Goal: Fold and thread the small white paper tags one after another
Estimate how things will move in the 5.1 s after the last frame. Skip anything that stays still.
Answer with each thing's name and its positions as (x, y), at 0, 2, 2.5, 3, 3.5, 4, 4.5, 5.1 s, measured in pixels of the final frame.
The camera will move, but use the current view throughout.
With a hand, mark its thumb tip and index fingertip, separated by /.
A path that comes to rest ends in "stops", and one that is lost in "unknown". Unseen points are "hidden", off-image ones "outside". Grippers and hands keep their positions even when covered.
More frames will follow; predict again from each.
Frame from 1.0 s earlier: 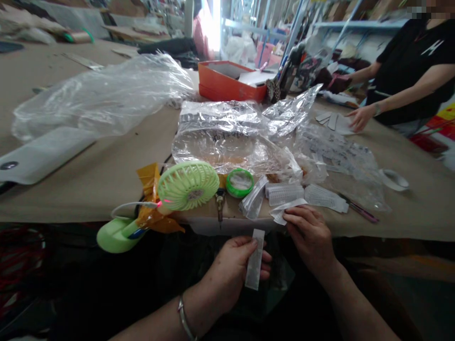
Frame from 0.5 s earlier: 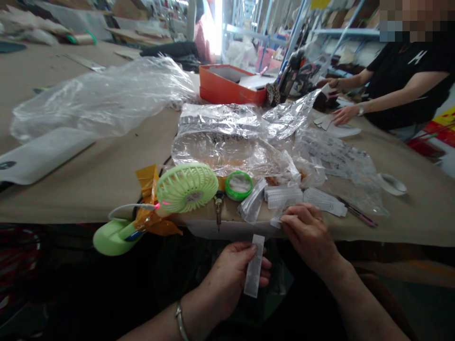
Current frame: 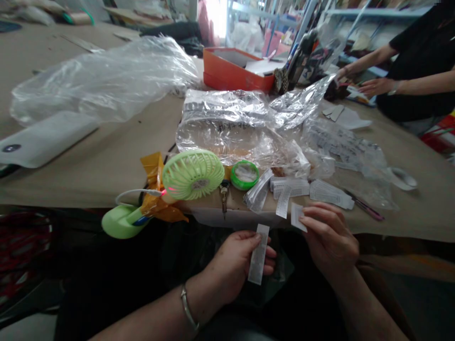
white paper tag: (259, 254) hidden hidden (241, 251) (245, 253) (243, 245) (234, 293) (168, 289)
white paper tag: (299, 217) (323, 202) (293, 225) (257, 253) (254, 277) hidden hidden hidden
right hand: (301, 228)/(295, 226) (330, 219)/(321, 216) unknown

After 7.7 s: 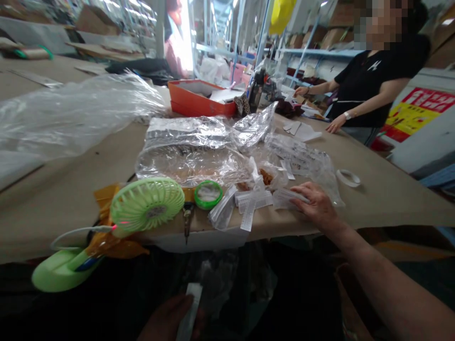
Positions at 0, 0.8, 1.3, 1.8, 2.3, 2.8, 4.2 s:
white paper tag: (190, 311) (197, 325) (195, 330) (194, 331) (182, 320) (181, 289) (183, 279)
left hand: (200, 291)/(195, 301) (206, 294)/(217, 304) (206, 301)/(213, 314) (207, 300)/(216, 314) (194, 293)/(200, 310) (188, 279)/(194, 295) (182, 260)/(189, 269)
right hand: (291, 197)/(289, 193) (207, 293)/(212, 296) (207, 295)/(204, 276) (211, 304)/(200, 284) (194, 288)/(195, 283) (185, 275)/(191, 279) (190, 259)/(192, 263)

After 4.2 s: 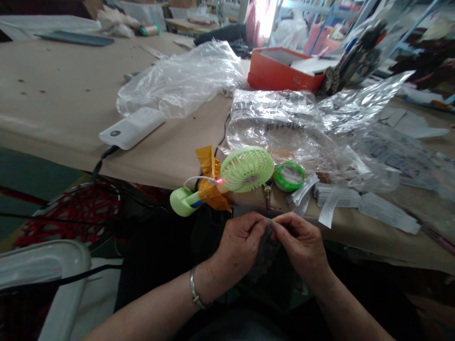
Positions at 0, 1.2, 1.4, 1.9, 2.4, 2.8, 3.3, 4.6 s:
white paper tag: (329, 207) (329, 207) (329, 207) (329, 207) (329, 207) (333, 207) (295, 258) hidden
white paper tag: hidden hidden hidden hidden (299, 247) (291, 264) (293, 268) (286, 268)
left hand: (266, 227)/(271, 238) (269, 252)/(275, 256) (280, 250)/(285, 258) (288, 253)/(291, 261) (293, 232)/(308, 245) (300, 244)/(303, 250) (300, 248)/(309, 249) (297, 250)/(294, 253)
right hand: (273, 230)/(273, 234) (307, 220)/(304, 217) (312, 221)/(307, 221) (307, 214)/(302, 213) (312, 260)/(303, 261) (333, 232)/(328, 218) (310, 277)/(300, 273) (383, 241)/(375, 231)

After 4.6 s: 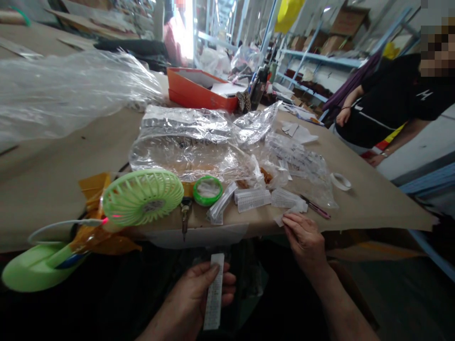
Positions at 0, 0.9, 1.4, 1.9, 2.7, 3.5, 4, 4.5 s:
white paper tag: (214, 291) (209, 291) (208, 297) (212, 307) (202, 294) (185, 271) (184, 268) (184, 263)
left hand: (224, 265)/(224, 269) (218, 269)/(223, 268) (221, 272)/(226, 274) (228, 285)/(228, 305) (214, 273)/(218, 288) (182, 260)/(190, 261) (180, 253)/(187, 260) (180, 251)/(187, 261)
right hand: (288, 227)/(282, 220) (219, 297)/(209, 305) (230, 291)/(224, 278) (223, 294)/(215, 281) (217, 267)/(216, 261) (190, 253)/(191, 259) (190, 249)/(190, 252) (191, 251)/(191, 251)

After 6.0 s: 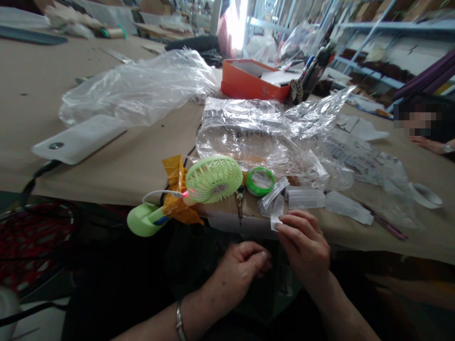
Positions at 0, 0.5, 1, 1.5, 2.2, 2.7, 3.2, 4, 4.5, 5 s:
white paper tag: (277, 213) (276, 249) (270, 260) (277, 261) (272, 269) (270, 269) (271, 268) (269, 279) (270, 277) (258, 275)
white paper tag: hidden hidden (304, 210) (280, 258) hidden hidden hidden hidden hidden hidden
white paper tag: hidden hidden hidden hidden hidden hidden hidden (345, 215) (292, 271) (259, 277)
left hand: (268, 255)/(273, 265) (282, 231)/(285, 237) (278, 241)/(282, 246) (288, 245)/(290, 248) (284, 248)/(284, 255) (283, 250)/(279, 256) (285, 256)/(278, 260) (282, 258)/(279, 263) (282, 257)/(285, 263) (269, 258)/(270, 264)
right hand: (281, 229)/(275, 227) (284, 270)/(279, 269) (301, 224)/(298, 215) (286, 273)/(278, 274) (326, 234)/(331, 214) (335, 224)/(333, 219) (344, 219)/(337, 221) (342, 226)/(337, 223) (305, 282)/(300, 286) (266, 293)/(256, 295)

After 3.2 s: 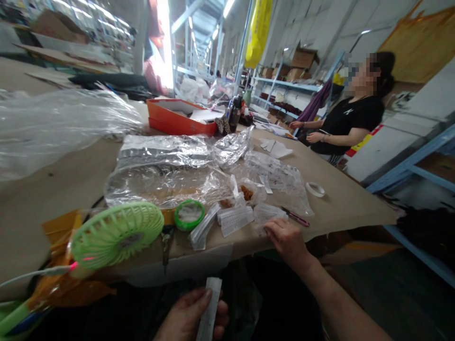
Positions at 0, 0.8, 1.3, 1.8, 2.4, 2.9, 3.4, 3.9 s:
white paper tag: (209, 309) (209, 323) (207, 321) (192, 327) (193, 338) outside (188, 337) outside
white paper tag: hidden (269, 223) (224, 301) (193, 328) hidden hidden hidden hidden
left hand: (221, 287)/(219, 294) (221, 290)/(220, 298) (218, 290)/(222, 295) (203, 298)/(205, 305) (202, 305)/(209, 315) (207, 308)/(208, 334) (205, 314)/(208, 336) outside
right hand: (269, 227)/(265, 230) (268, 234)/(265, 232) (237, 306)/(230, 315) outside (208, 310)/(204, 288) (200, 325)/(194, 315) (208, 318)/(198, 301) (248, 246)/(249, 236)

